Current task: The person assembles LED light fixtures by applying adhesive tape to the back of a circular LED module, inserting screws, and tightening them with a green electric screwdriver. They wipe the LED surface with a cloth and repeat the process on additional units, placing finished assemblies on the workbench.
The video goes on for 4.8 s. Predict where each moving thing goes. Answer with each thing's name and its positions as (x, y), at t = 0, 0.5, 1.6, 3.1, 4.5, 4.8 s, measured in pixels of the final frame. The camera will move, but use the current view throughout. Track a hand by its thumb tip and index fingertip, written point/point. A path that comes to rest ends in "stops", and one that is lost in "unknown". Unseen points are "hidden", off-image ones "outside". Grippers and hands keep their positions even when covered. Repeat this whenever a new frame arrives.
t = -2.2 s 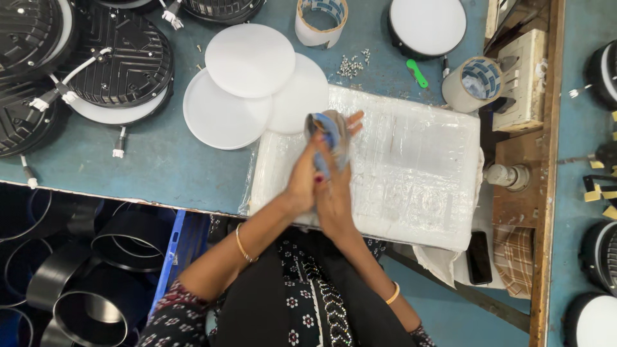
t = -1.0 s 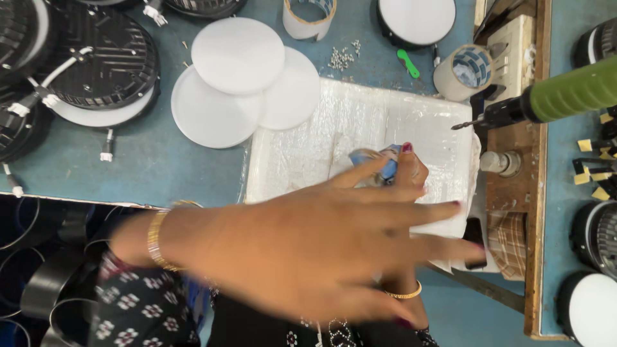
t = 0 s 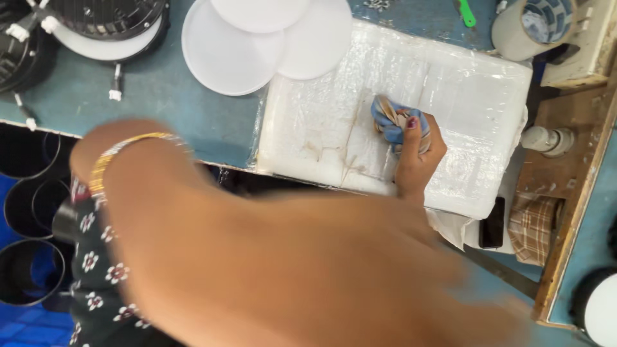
blue and tan plaid cloth: (395, 122) (367, 134) (363, 125) (416, 63) (412, 121) (418, 135)
round black LED module: hidden hidden outside hidden (388, 109) (401, 113)
white diffuser disc: (229, 48) (229, 48) (302, 44) (308, 45) stops
left hand: (372, 338)/(435, 296) (249, 88)/(218, 32) (299, 43)/(317, 16) unknown
right hand: (413, 121)/(402, 117) (364, 112)/(355, 91) (351, 23)/outside (436, 135)/(422, 98) (408, 148)/(418, 131) (400, 144)/(409, 134)

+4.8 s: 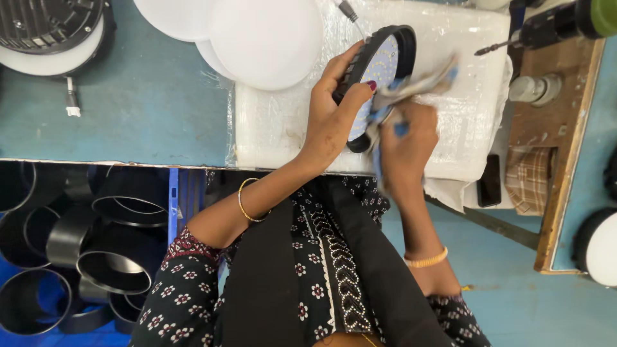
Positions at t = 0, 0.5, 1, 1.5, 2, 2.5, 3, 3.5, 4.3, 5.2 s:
blue and tan plaid cloth: (400, 106) (386, 90) (332, 56) (365, 81) (303, 135) (342, 142) (351, 120) (394, 63) (128, 76) (160, 58)
round black LED module: (378, 87) (354, 88) (358, 94) (345, 81) (348, 70) (354, 77) (341, 77) (354, 80) stops
white diffuser disc: (266, 37) (266, 37) (266, 37) (266, 37) (266, 37) (266, 37) (266, 37) (266, 37) (266, 37) (314, 29)
left hand: (367, 88)/(365, 45) (323, 78)/(328, 51) (291, 60)/(312, 57) (311, 81)/(311, 43) (293, 70)/(298, 39) (301, 71)/(306, 40) (292, 56)/(299, 36) (364, 107)/(333, 31) (152, 79)/(125, 47) (209, 41)/outside
right hand: (384, 118)/(392, 107) (367, 113)/(374, 97) (328, 104)/(325, 72) (351, 92)/(364, 70) (301, 127)/(296, 112) (341, 139)/(334, 124) (374, 64)/(370, 59) (401, 81)/(415, 61) (224, 73)/(212, 18) (373, 51)/(394, 37)

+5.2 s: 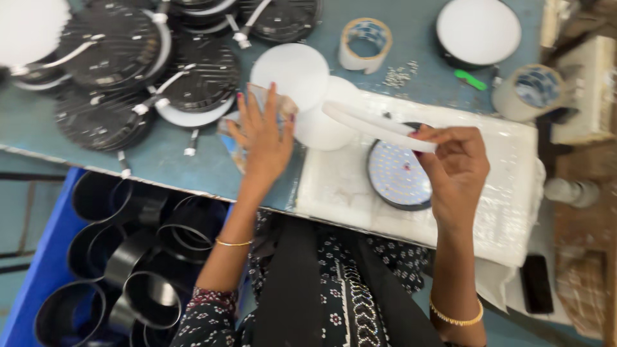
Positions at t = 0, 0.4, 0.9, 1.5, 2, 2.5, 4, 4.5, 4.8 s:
blue and tan plaid cloth: (249, 130) (272, 131) stops
round black LED module: (405, 168) (405, 168) (405, 168) (394, 165) (397, 161) (401, 154) (395, 169) (401, 172) (401, 172)
white diffuser disc: (378, 127) (421, 182) (423, 189) (486, 205) (464, 214) (421, 229) (391, 192) (390, 187) (390, 186)
left hand: (285, 124)/(274, 89) (329, 132)/(309, 84) (412, 194)/(419, 180) (358, 149)/(348, 143) (355, 157)/(349, 141) (374, 126)/(383, 107) (390, 194)/(405, 165) (403, 206)/(416, 165) (404, 206)/(416, 165)
right hand: (417, 146)/(435, 138) (454, 204)/(472, 195) (455, 197)/(459, 191) (517, 229)/(532, 220) (501, 243)/(506, 236) (465, 252)/(465, 242) (399, 198)/(410, 185) (404, 190)/(418, 185) (403, 189)/(416, 185)

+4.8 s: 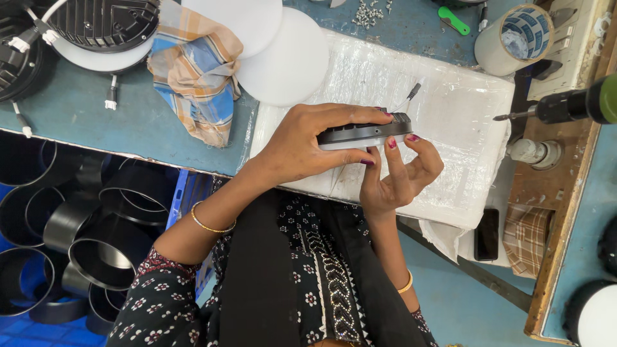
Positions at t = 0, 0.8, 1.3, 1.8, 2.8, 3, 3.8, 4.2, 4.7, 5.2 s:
round black LED module: (364, 127) (347, 113) (336, 111) (374, 131) (381, 144) (381, 143) (389, 137) (394, 133) (397, 132) (400, 133)
white diffuser disc: (357, 143) (350, 136) (335, 121) (373, 144) hidden hidden hidden hidden hidden hidden
green electric screwdriver: (583, 104) (583, 104) (583, 104) (583, 104) (583, 104) (583, 104) (593, 130) (597, 140) (586, 129) (582, 134)
small silver screw: hidden hidden hidden hidden (398, 150) (399, 150) (401, 144) (411, 139) (417, 137) (421, 138)
left hand: (370, 164)/(385, 119) (338, 133)/(343, 95) (301, 100)/(304, 67) (372, 152)/(370, 119) (385, 164)/(387, 130) (389, 162)/(390, 130) (390, 158)/(393, 122) (395, 152)/(397, 115) (400, 152)/(398, 116) (401, 154)/(401, 119)
right hand: (373, 145)/(386, 140) (357, 154)/(384, 122) (363, 154)/(365, 131) (413, 9)/(418, 9) (408, 154)/(400, 144) (409, 157)/(407, 152) unknown

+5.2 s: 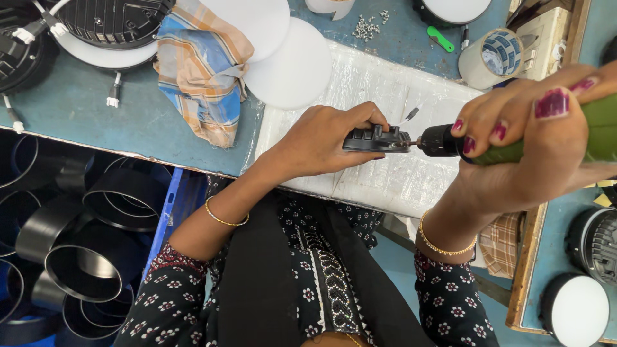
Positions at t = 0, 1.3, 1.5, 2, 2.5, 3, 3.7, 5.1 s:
round black LED module: (377, 140) (390, 143) (389, 134) (364, 90) (367, 136) (357, 135) (356, 139) (365, 165)
white diffuser disc: hidden hidden hidden (364, 91) (364, 149) (357, 148) (352, 150) hidden
green electric screwdriver: (525, 140) (538, 160) (537, 140) (606, 83) stops
small silver screw: (395, 145) (407, 148) (408, 140) hidden hidden hidden hidden hidden
left hand: (378, 159)/(378, 127) (397, 160)/(390, 130) (391, 150)/(387, 119) (317, 72)/(327, 66) (345, 144)/(364, 105) (325, 139)/(335, 112) (356, 157)/(359, 124) (373, 178)/(379, 153)
right hand: (554, 109)/(559, 93) (573, 128)/(609, 130) (608, 98)/(590, 101) (395, 134)/(431, 113) (392, 163)/(409, 136) (381, 162)/(391, 138) (385, 154)/(373, 128) (391, 172)/(384, 163)

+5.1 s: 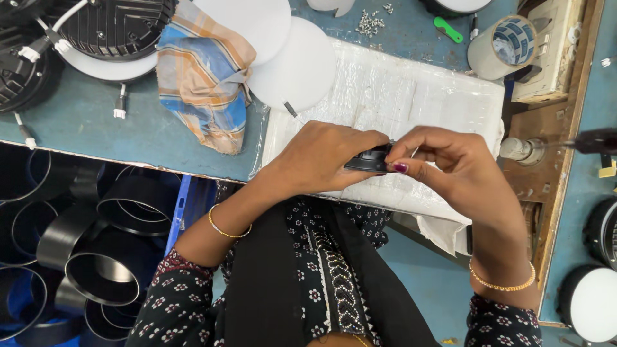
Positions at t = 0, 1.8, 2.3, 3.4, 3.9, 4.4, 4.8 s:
round black LED module: (371, 160) (397, 142) (401, 142) (401, 142) (349, 175) (334, 178) (331, 171)
green electric screwdriver: (596, 142) (568, 152) (564, 148) (565, 152) (565, 151) (564, 150) hidden
small silver screw: (388, 165) (413, 148) (413, 150) (421, 148) hidden hidden hidden
left hand: (379, 172)/(385, 147) (401, 159)/(393, 136) (404, 159)/(398, 136) (416, 157)/(401, 133) (348, 200)/(352, 170) (323, 194)/(304, 175) (317, 164)/(286, 137)
right hand: (398, 166)/(391, 157) outside outside outside unknown

